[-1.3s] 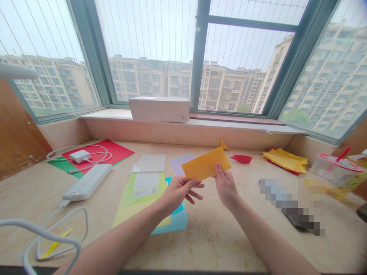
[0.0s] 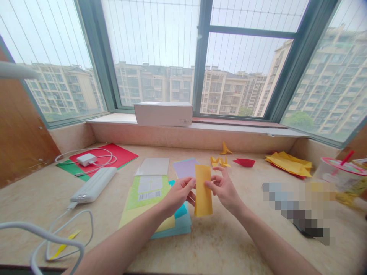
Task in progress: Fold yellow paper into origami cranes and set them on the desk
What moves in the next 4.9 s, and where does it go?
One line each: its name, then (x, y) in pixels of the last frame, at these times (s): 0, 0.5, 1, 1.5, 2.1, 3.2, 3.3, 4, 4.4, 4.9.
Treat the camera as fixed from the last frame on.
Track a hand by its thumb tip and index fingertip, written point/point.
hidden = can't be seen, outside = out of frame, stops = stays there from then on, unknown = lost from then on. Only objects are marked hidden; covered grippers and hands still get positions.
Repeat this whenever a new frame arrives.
yellow paper sheet: (203, 190) (200, 197) (201, 196) (199, 185) (199, 182) (199, 192) (200, 194) (202, 182) (202, 182) (201, 186)
left hand: (198, 179)/(203, 185) (203, 186)/(198, 187) (201, 183)/(198, 185) (194, 180)/(196, 177) (193, 176)/(194, 173) (201, 186)/(202, 190) (201, 187)/(202, 192) (194, 175)/(202, 184) (193, 173)/(194, 171) (197, 180)/(197, 182)
right hand: (206, 181)/(211, 171) (201, 192)/(198, 187) (203, 189)/(197, 184) (210, 178)/(207, 177) (213, 175)/(212, 175) (208, 180)/(209, 170) (207, 180)/(207, 173) (208, 179)/(208, 173) (210, 176)/(209, 171) (210, 176)/(207, 176)

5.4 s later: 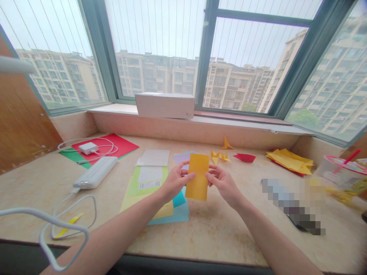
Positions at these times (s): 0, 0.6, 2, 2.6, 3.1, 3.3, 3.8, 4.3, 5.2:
yellow paper sheet: (198, 177) (199, 182) (208, 185) (208, 185) (207, 184) (207, 183) (207, 183) (207, 182) (203, 179)
left hand: (198, 173)/(194, 164) (193, 167)/(199, 176) (199, 179)/(197, 181) (200, 179)/(199, 180) (199, 178)/(198, 179) (200, 177)/(198, 178) (199, 174)/(195, 180) (196, 172)/(195, 177) (201, 176)/(204, 179)
right hand: (206, 174)/(205, 168) (207, 176)/(205, 177) (208, 176)/(208, 176) (208, 175)/(209, 177) (210, 173)/(209, 175) (212, 172)/(209, 174) (213, 171)/(209, 174) (214, 170)/(211, 173) (214, 167)/(211, 171)

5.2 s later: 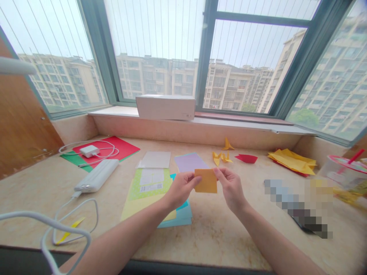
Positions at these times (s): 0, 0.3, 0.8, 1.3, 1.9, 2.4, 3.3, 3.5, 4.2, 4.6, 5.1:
yellow paper sheet: (206, 181) (205, 182) (203, 174) (200, 172) (204, 177) (202, 182) (207, 179) (208, 181) (196, 179) (194, 171) (197, 166)
left hand: (204, 178)/(207, 180) (202, 179)/(203, 183) (202, 176)/(202, 187) (200, 174)/(199, 186) (193, 166)/(196, 167) (200, 176)/(199, 182) (206, 183)/(202, 200) (209, 186)/(203, 206) (200, 182)/(195, 203) (198, 179)/(192, 200) (208, 178)/(201, 196)
right hand: (216, 168)/(213, 173) (216, 169)/(210, 170) (212, 171)/(205, 178) (208, 176)/(207, 185) (214, 171)/(208, 172) (209, 176)/(204, 172) (216, 168)/(210, 173) (216, 168)/(210, 176) (207, 177)/(202, 182) (206, 178)/(199, 185) (201, 178)/(196, 181)

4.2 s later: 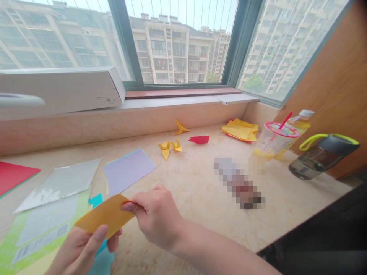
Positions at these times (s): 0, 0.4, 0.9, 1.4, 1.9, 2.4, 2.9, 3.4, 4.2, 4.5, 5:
yellow paper sheet: (107, 215) (103, 204) (101, 199) (117, 200) (113, 214) (113, 228) (113, 206) (112, 206) (113, 211) (115, 207) (114, 205)
left hand: (112, 221)/(114, 249) (112, 213)/(111, 245) (110, 222)/(114, 243) (116, 220)/(121, 231) (101, 216)/(111, 233) (105, 220)/(106, 236) (98, 209)/(114, 192) (99, 218)/(112, 206) (107, 218)/(120, 198) (106, 217)/(118, 198) (110, 223)/(114, 193)
right hand: (123, 207)/(121, 214) (118, 213)/(115, 222) (99, 225)/(109, 217) (127, 199)/(135, 217) (111, 212)/(121, 211) (116, 209)/(124, 215) (124, 210)/(125, 187) (126, 224)/(116, 215) (119, 233)/(120, 221) (122, 232)/(122, 217) (121, 231)/(122, 214)

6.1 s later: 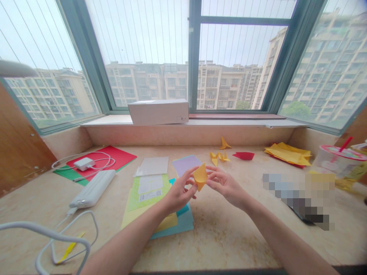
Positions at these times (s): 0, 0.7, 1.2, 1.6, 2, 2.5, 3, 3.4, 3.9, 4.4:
yellow paper sheet: (200, 176) (190, 175) (188, 173) (193, 172) (198, 173) stops
left hand: (199, 185)/(199, 168) (189, 170)/(183, 174) (196, 181)/(200, 172) (199, 179)/(204, 175) (202, 185)/(208, 178) (203, 185)/(210, 179) (202, 184)/(209, 179) (203, 182)/(207, 181) (201, 180)/(206, 181) (204, 184)/(207, 185)
right hand: (207, 183)/(206, 185) (209, 186)/(204, 187) (207, 187)/(199, 184) (209, 182)/(207, 184) (212, 178)/(210, 179) (213, 177)/(212, 178) (212, 174)/(212, 172) (210, 174)/(209, 179) stops

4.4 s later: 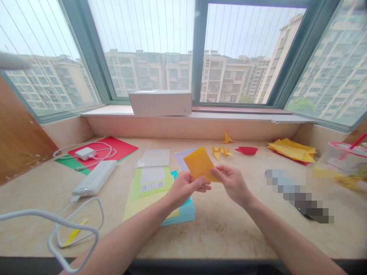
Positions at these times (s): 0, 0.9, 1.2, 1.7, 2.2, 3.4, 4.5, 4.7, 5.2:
yellow paper sheet: (201, 165) (193, 162) (195, 162) (194, 163) (191, 162) (207, 172) (208, 188) (204, 177) (200, 176)
left hand: (207, 177)/(210, 178) (202, 170)/(206, 170) (203, 171)/(206, 170) (204, 170)/(207, 168) (203, 168)/(206, 167) (208, 181)/(207, 187) (207, 179)/(207, 179) (203, 173)/(204, 172) (202, 172)/(203, 168)
right hand: (212, 170)/(209, 173) (214, 168)/(206, 168) (208, 172)/(202, 168) (213, 167)/(211, 177) (215, 164)/(210, 173) (212, 173)/(207, 177) (205, 182)/(202, 182) (207, 177)/(207, 174) (210, 176)/(204, 167)

